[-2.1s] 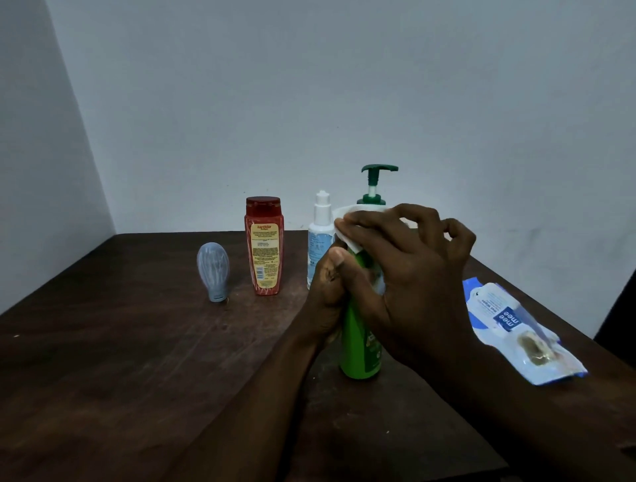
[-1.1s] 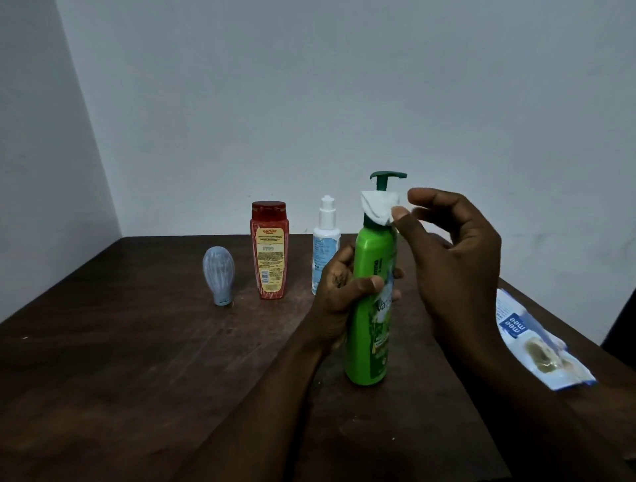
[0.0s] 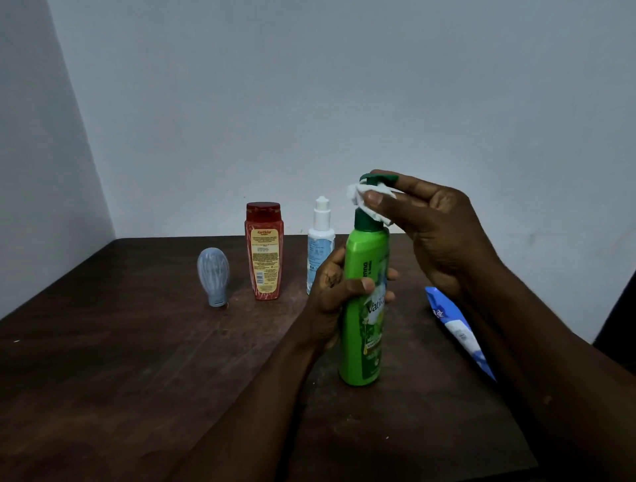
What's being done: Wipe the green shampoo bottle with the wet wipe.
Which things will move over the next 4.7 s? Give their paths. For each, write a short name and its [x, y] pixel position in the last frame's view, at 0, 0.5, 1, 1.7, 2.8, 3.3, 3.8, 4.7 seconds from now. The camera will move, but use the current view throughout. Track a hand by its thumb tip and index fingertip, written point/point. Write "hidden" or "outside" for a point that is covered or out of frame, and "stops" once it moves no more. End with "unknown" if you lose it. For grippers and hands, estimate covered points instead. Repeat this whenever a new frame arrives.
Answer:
white wet wipe: [370, 201] [372, 194] [378, 195] [408, 179] [422, 194] [392, 184] [418, 197] [367, 186]
left hand: [376, 281]/[380, 245] [374, 280]/[382, 249] [376, 279]/[384, 244] [368, 280]/[381, 257] [369, 280]/[387, 263] unknown
right hand: [373, 201]/[370, 178] [365, 182]/[384, 162] [371, 188]/[437, 151] [413, 171]/[434, 147] [426, 194]/[427, 176] [396, 194]/[402, 168] [421, 199]/[422, 188] [377, 204]/[369, 183]

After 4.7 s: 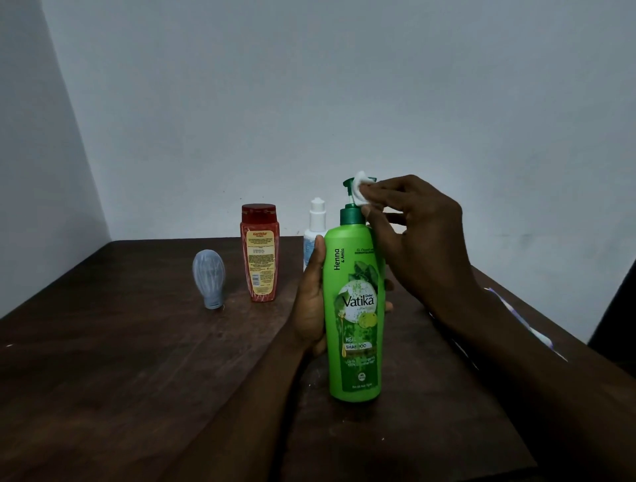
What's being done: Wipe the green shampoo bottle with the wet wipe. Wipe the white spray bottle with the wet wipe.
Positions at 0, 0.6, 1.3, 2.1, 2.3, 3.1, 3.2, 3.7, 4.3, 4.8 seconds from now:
green Vatika shampoo pump bottle: [354, 298] [352, 296] [345, 296] [347, 294] [348, 294] [348, 291] [348, 291] [369, 296] [379, 257] [373, 235]
white wet wipe: [362, 188] [359, 230] [327, 334] [365, 254] [360, 234] [385, 346] [379, 339] [397, 354] [405, 288] [395, 262]
left hand: [333, 244]/[383, 254] [328, 240]/[375, 246] [316, 239]/[375, 254] [318, 243]/[370, 248] [317, 242]/[365, 245] [319, 241]/[367, 247] [317, 241]/[368, 247] [336, 241]/[367, 256] [329, 259]/[342, 260] [300, 259]/[311, 257]
right hand: [371, 206]/[363, 184] [361, 239]/[355, 219] [348, 352]/[327, 336] [373, 257]/[367, 249] [370, 234]/[362, 229] [382, 347]/[379, 334] [374, 340]/[379, 321] [350, 374]/[361, 332] [369, 312]/[369, 287] [369, 284]/[366, 261]

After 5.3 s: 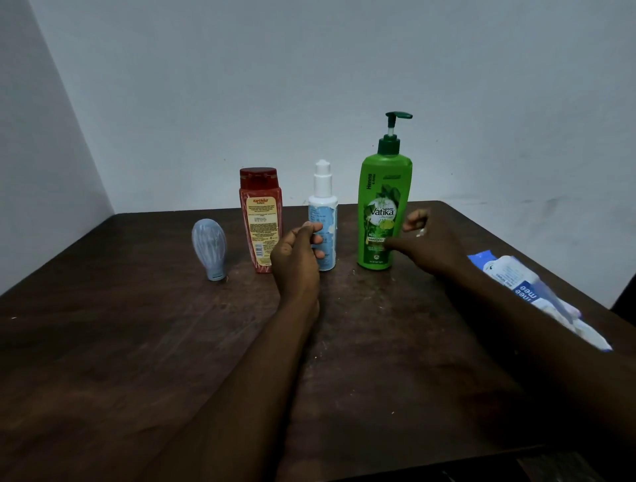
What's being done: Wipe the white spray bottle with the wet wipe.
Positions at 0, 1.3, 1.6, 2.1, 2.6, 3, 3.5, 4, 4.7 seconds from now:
white wet wipe: [420, 233] [343, 258] [361, 239] [349, 241] [314, 242] [327, 275] [329, 319] [305, 239] [330, 322]
white spray bottle with light blue label: [323, 217] [328, 218] [325, 233] [320, 264] [317, 267] [314, 264] [310, 270] [308, 273] [314, 271]
left hand: [308, 228]/[320, 227] [337, 188]/[315, 181] [320, 185]/[309, 182] [309, 215]/[307, 213] [303, 213]/[310, 208] [302, 216]/[305, 209] [311, 216]/[306, 212] [309, 217]/[303, 210] [307, 224]/[302, 212]
right hand: [381, 245]/[406, 226] [331, 264]/[354, 220] [353, 244]/[360, 225] [351, 232]/[354, 221] [324, 249]/[321, 234] [337, 279]/[331, 271] [337, 326]/[330, 314] [309, 235]/[308, 225] [341, 327]/[330, 317]

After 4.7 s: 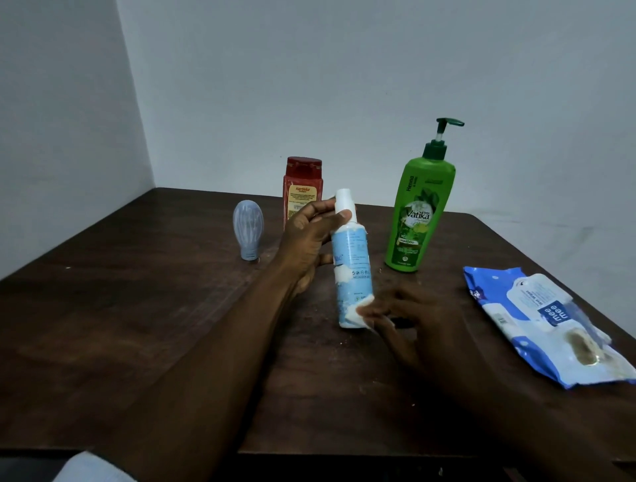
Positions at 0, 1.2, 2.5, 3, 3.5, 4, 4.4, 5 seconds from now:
white wet wipe: [361, 312] [355, 233] [361, 304] [349, 229] [352, 230] [357, 306] [364, 322] [356, 234]
left hand: [347, 217]/[343, 205] [347, 216]/[343, 203] [328, 202]/[351, 212] [351, 209]/[360, 209] [345, 208]/[360, 207] [353, 213]/[364, 212] [356, 214]/[360, 214] [346, 204]/[358, 212]
right hand: [371, 318]/[362, 308] [366, 234]/[362, 226] [369, 307]/[362, 297] [366, 227]/[358, 220] [366, 226]/[360, 221] [375, 317]/[354, 302] [377, 324]/[363, 311] [370, 230]/[364, 220]

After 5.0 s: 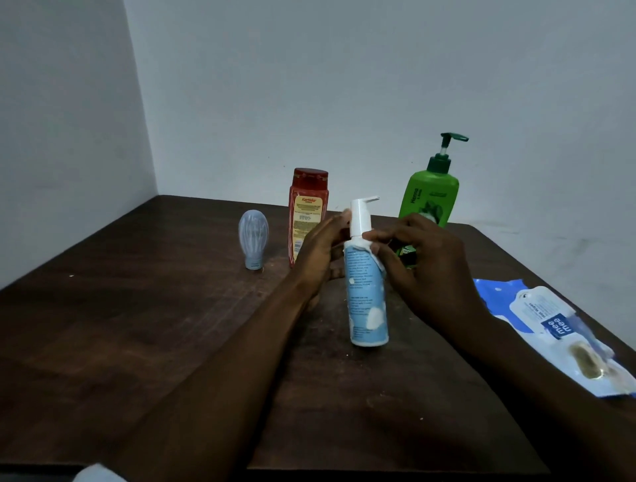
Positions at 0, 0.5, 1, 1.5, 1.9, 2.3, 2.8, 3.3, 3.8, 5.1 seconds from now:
white wet wipe: [364, 245] [366, 274] [369, 295] [359, 245] [361, 249] [373, 321] [377, 341] [362, 254] [365, 293] [368, 246]
left hand: [353, 216]/[365, 223] [363, 232]/[365, 222] [358, 227]/[367, 223] [362, 228]/[370, 224] [363, 228]/[367, 228] [363, 228]/[365, 230] [361, 225]/[372, 220] [357, 224]/[377, 233] [364, 226]/[369, 234] [356, 230]/[374, 226]
right hand: [378, 242]/[371, 232] [375, 279]/[367, 273] [380, 301]/[369, 292] [374, 246]/[366, 237] [373, 257]/[365, 244] [383, 337]/[370, 321] [388, 353]/[375, 334] [376, 257]/[370, 249] [376, 297]/[369, 286] [378, 249]/[376, 240]

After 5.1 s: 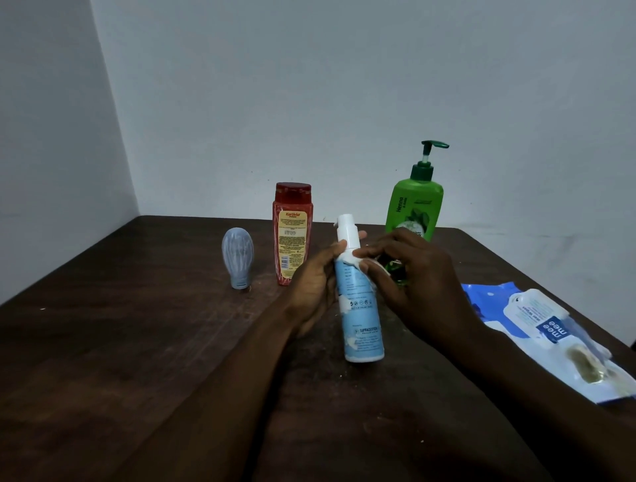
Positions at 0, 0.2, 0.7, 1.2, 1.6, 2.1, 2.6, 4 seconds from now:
white wet wipe: [355, 259] [358, 263] [372, 344] [370, 344] [357, 282] [352, 277] [368, 347] [348, 267]
right hand: [365, 263]/[363, 253] [367, 265]/[364, 258] [380, 350]/[371, 339] [383, 347]/[371, 336] [368, 288]/[361, 277] [365, 278]/[357, 270] [381, 356]/[370, 342] [363, 265]/[357, 255]

